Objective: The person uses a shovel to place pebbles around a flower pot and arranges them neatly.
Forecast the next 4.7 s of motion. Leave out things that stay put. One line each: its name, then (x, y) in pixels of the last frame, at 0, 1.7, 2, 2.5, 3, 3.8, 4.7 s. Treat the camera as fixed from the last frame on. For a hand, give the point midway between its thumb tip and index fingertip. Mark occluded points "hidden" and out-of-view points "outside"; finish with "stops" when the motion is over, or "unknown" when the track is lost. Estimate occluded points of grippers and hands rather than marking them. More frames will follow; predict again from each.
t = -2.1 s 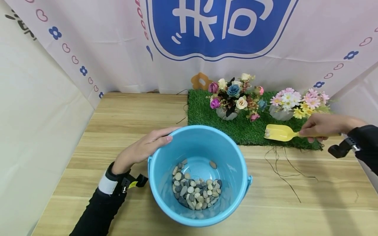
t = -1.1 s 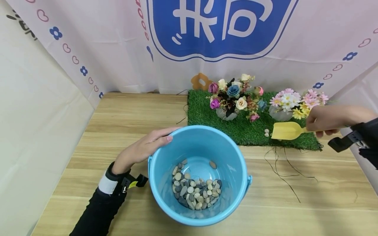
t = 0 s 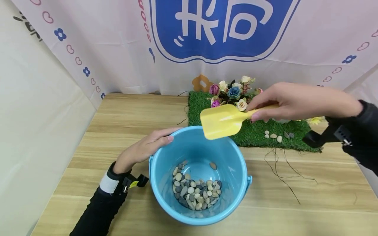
yellow plastic shovel: (229, 120) (203, 167) (201, 168) (198, 170) (198, 173) (200, 176) (199, 180)
right hand: (246, 120) (201, 155) (200, 158) (201, 161) (201, 163) (207, 167) (207, 170)

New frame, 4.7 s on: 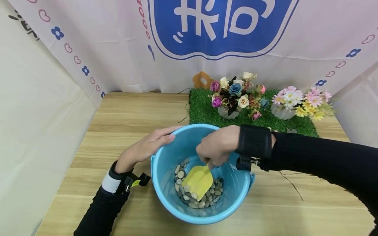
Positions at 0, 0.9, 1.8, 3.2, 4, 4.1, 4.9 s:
yellow plastic shovel: (200, 179) (196, 185) (197, 185) (205, 172) (249, 129) (254, 126) (276, 127)
pair of round cream pebbles: (191, 192) (186, 202) (186, 203) (191, 189) (231, 137) (236, 132) (258, 127)
right hand: (208, 169) (205, 169) (209, 164) (223, 155) (270, 126) (279, 122) (287, 128)

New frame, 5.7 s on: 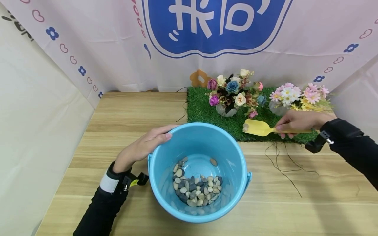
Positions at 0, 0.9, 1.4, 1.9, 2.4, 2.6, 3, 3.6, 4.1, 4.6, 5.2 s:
yellow plastic shovel: (262, 129) (260, 127) (272, 123) (249, 109) (212, 133) (202, 138) (198, 147) (196, 162) (194, 162) (191, 168) (190, 171)
right hand: (271, 132) (266, 131) (285, 126) (268, 111) (226, 133) (218, 135) (206, 142) (196, 151) (197, 154) (197, 165) (199, 165)

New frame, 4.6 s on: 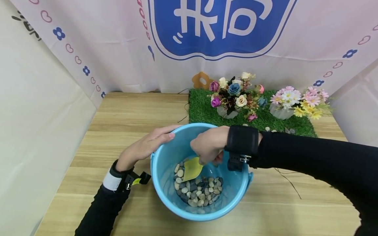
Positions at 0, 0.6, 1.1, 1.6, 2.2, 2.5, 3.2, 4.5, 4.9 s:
yellow plastic shovel: (193, 167) (192, 170) (191, 171) (189, 173) (188, 176) (188, 178) (188, 179) (191, 177) (198, 167)
pair of oval beige and white pebbles: (179, 176) (179, 176) (179, 176) (179, 176) (176, 181) (176, 182) (176, 184) (175, 188) (179, 175)
right hand: (199, 164) (201, 165) (201, 165) (192, 165) (197, 168) (198, 170) (197, 172) (208, 163) (216, 156)

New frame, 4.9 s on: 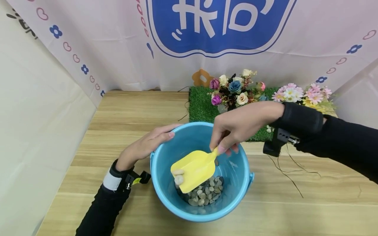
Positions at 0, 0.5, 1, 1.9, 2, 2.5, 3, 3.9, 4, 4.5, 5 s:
yellow plastic shovel: (198, 168) (222, 139) (245, 118) (252, 133) (252, 134) (249, 134) (247, 132) (258, 133) (261, 135) (259, 127) (229, 123)
pair of oval beige and white pebbles: (178, 176) (202, 143) (226, 117) (238, 128) (238, 128) (237, 128) (237, 127) (237, 129) (237, 129) (237, 129) hidden
right hand: (216, 156) (237, 134) (259, 115) (262, 137) (261, 139) (256, 141) (253, 139) (268, 138) (272, 139) (276, 129) (248, 125)

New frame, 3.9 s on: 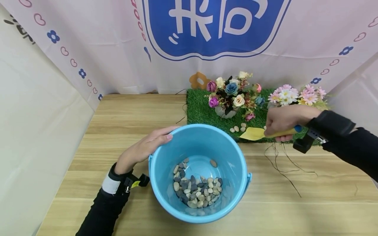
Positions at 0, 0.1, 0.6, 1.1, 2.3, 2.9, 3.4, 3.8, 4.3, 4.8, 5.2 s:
yellow plastic shovel: (255, 134) (258, 136) (256, 128) (225, 124) (195, 156) (198, 165) (199, 167) (198, 168) (198, 169) (192, 174) (189, 178)
right hand: (265, 138) (268, 139) (272, 130) (244, 126) (200, 150) (199, 157) (201, 157) (203, 159) (207, 162) (201, 168) (200, 169)

